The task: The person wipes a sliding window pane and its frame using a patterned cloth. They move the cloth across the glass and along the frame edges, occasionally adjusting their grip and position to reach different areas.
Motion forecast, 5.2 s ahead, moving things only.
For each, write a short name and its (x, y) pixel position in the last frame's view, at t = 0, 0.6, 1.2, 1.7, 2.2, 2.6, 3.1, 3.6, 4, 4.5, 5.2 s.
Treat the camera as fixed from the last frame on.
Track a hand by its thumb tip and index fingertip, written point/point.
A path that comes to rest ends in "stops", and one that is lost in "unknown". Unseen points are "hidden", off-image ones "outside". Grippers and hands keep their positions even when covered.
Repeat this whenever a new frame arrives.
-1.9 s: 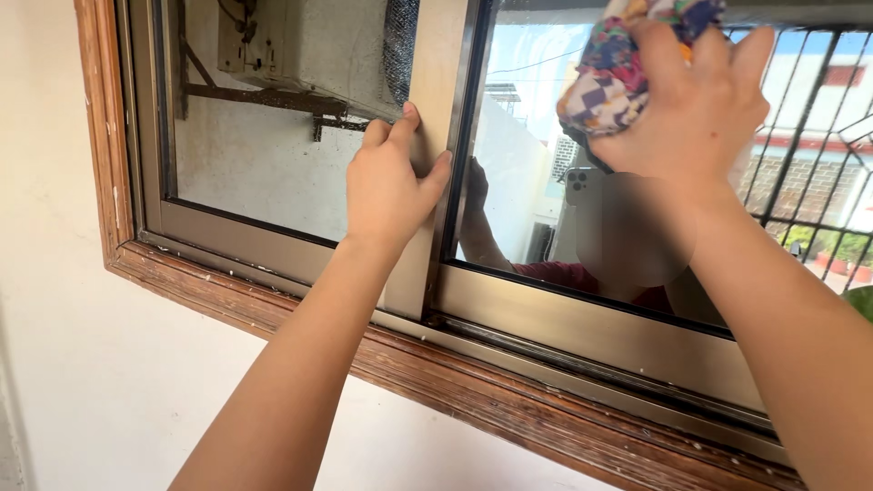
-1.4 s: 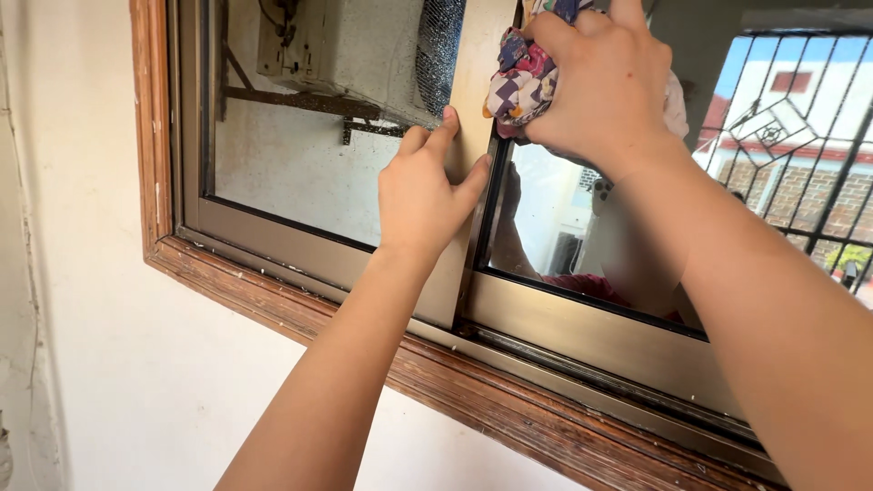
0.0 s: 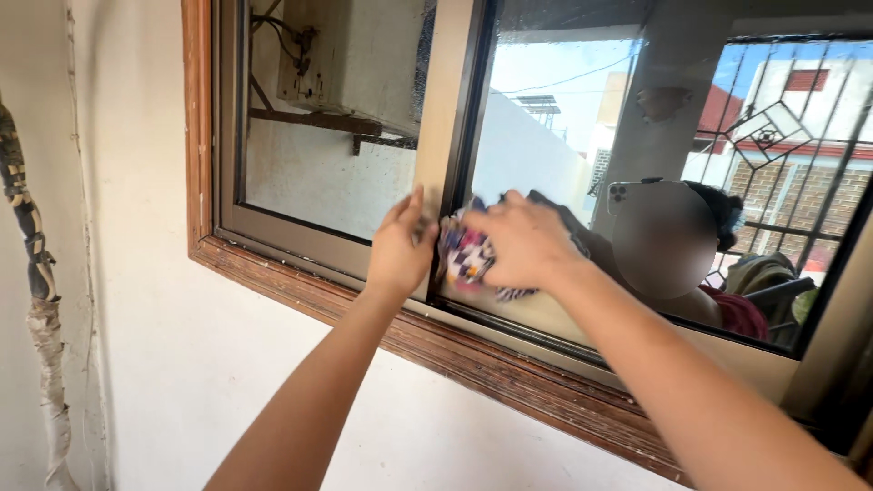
multicolored patterned cloth: (475, 252) (775, 40) outside outside (529, 9) (543, 26) outside outside outside outside outside
left hand: (433, 230)/(419, 188) (466, 113)/(432, 79) (489, 63)/(434, 22) (490, 62)/(462, 34) (482, 60)/(465, 31) (482, 73)/(456, 44) (479, 74)/(450, 48) (481, 72)/(452, 47) (481, 73)/(444, 29) (489, 8)/outside (496, 5)/outside
right hand: (489, 285)/(468, 230) (758, 120)/(800, 45) (853, 35)/outside (687, 3)/outside (504, 58)/outside (536, 79)/(521, 35) (673, 31)/outside outside outside outside outside

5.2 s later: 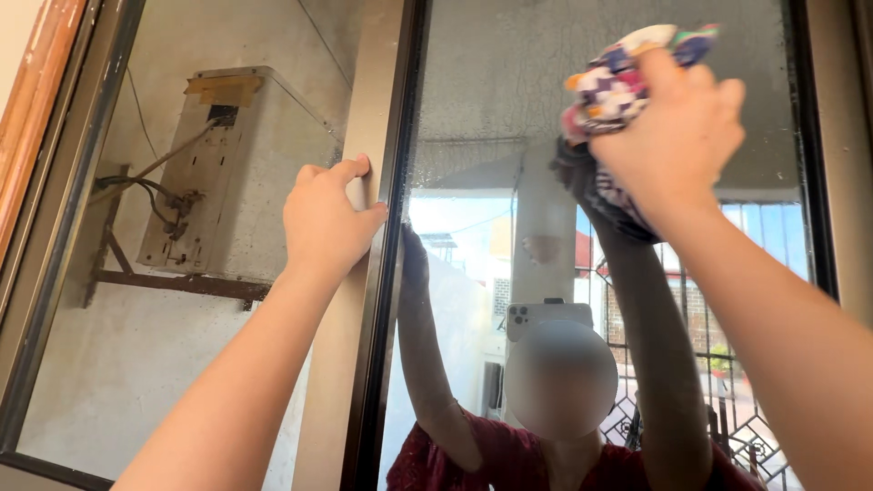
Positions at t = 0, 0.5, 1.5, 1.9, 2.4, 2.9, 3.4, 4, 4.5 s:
multicolored patterned cloth: (625, 87) (401, 159) (395, 209) (390, 179) (394, 146) (415, 92) (411, 86) (516, 74) (640, 69)
left hand: (381, 210)/(362, 161) (365, 206)/(355, 157) (361, 207)/(350, 165) (352, 201)/(349, 166) (382, 214)/(358, 164) (390, 208)/(370, 160) (383, 207)/(364, 164) (373, 211)/(355, 172) (366, 221)/(349, 181)
right hand: (581, 134)/(640, 73) (396, 207)/(394, 145) (372, 259)/(390, 197) (377, 232)/(384, 163) (387, 184)/(391, 125) (409, 128)/(408, 66) (413, 127)/(416, 67) (509, 108)/(522, 39) (626, 97)/(661, 35)

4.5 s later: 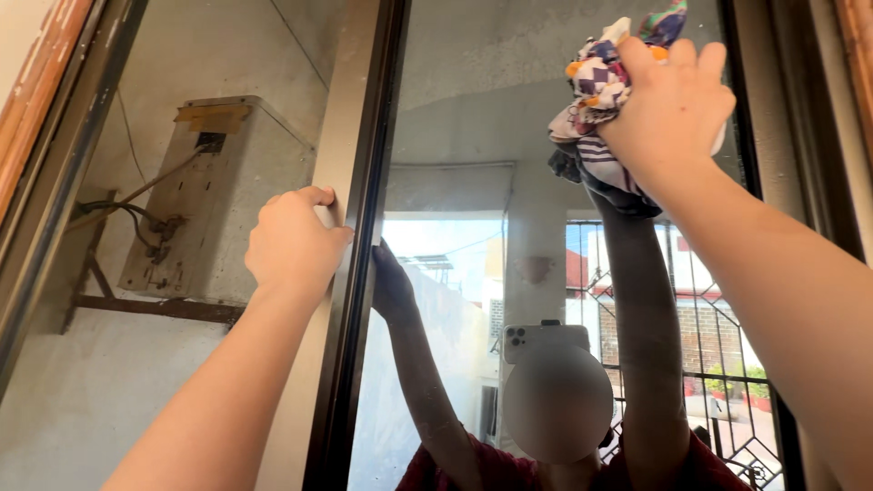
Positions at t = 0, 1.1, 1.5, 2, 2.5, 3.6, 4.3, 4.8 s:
multicolored patterned cloth: (607, 93) (685, 117) (716, 97) (733, 137) (738, 134) (800, 245) (794, 220) (772, 168)
left hand: (343, 237)/(326, 198) (342, 218)/(338, 162) (346, 220)/(341, 166) (365, 229)/(354, 179) (545, 296)/(547, 290) (585, 278)/(592, 279) (578, 254)/(583, 255) (572, 239)/(576, 236)
right hand: (595, 118)/(624, 62) (669, 140)/(702, 80) (712, 142)/(754, 81) (709, 182)/(787, 80) (720, 196)/(802, 88) (795, 301)/(846, 218) (773, 294)/outside (761, 228)/(833, 137)

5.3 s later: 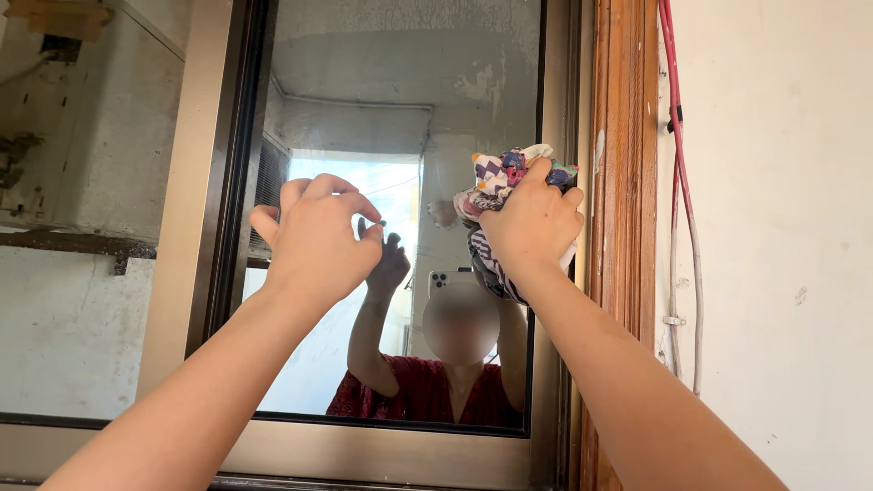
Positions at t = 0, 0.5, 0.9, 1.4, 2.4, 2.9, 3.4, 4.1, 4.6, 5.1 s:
multicolored patterned cloth: (507, 191) (500, 143) (500, 109) (530, 59) (507, 91) (458, 65) (358, 44) (295, 67) (388, 42) (484, 46)
left hand: (369, 237)/(375, 233) (320, 229)/(335, 217) (300, 201)/(316, 186) (302, 185)/(308, 172) (255, 145)/(227, 107) (256, 148)/(240, 116) (266, 143)/(250, 109) (253, 143)/(239, 107) (243, 148)/(231, 124) (238, 158)/(228, 139)
right hand: (483, 217)/(535, 182) (471, 147)/(548, 131) (486, 120)/(540, 97) (512, 83)/(549, 14) (487, 102)/(527, 70) (428, 74)/(473, 41) (347, 77)/(364, 25) (305, 116)/(292, 78) (395, 77)/(389, 39) (488, 78)/(495, 34)

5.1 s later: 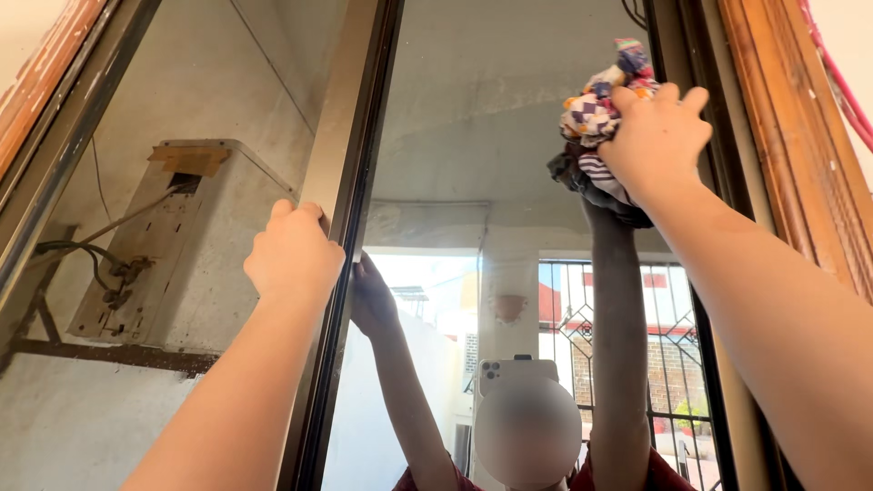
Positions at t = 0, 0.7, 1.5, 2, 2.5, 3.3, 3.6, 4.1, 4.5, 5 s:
multicolored patterned cloth: (603, 115) (628, 108) (548, 94) (424, 108) (374, 137) (396, 213) (542, 137) (624, 114) (623, 119) (530, 123)
left hand: (328, 253)/(320, 232) (346, 211)/(332, 184) (352, 207)/(349, 155) (356, 202)/(351, 155) (347, 201)/(343, 169) (333, 230)/(330, 170) (331, 238)/(331, 172) (331, 237)/(331, 171) (333, 234)/(334, 171) (336, 228)/(339, 173)
right hand: (610, 148)/(616, 101) (617, 140)/(654, 82) (517, 112)/(552, 90) (412, 137)/(425, 104) (386, 172)/(372, 139) (419, 239)/(394, 202) (539, 170)/(556, 127) (632, 158)/(651, 114) (608, 174)/(648, 103) (525, 171)/(548, 107)

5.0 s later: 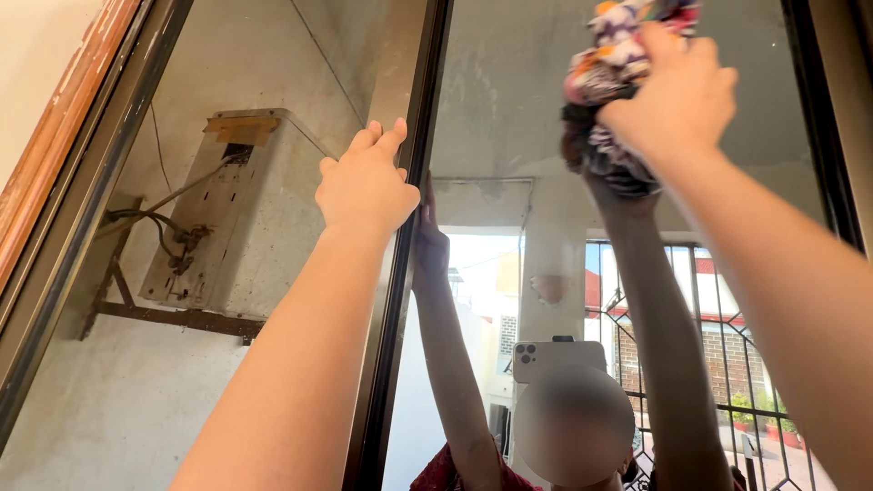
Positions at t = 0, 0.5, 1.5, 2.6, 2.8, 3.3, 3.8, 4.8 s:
multicolored patterned cloth: (622, 57) (441, 111) (507, 125) (724, 99) (714, 105) (574, 133) (426, 180) (488, 193)
left hand: (393, 187)/(396, 125) (388, 196)/(385, 133) (366, 221)/(369, 165) (378, 243)/(381, 180) (380, 247)/(383, 184) (384, 255)/(386, 188) (379, 263)/(381, 209) (377, 299)/(364, 210)
right hand: (611, 118)/(647, 34) (453, 177)/(445, 104) (527, 186)/(512, 130) (710, 166)/(749, 107) (696, 170)/(738, 105) (558, 196)/(589, 131) (425, 246)/(427, 180) (501, 264)/(494, 197)

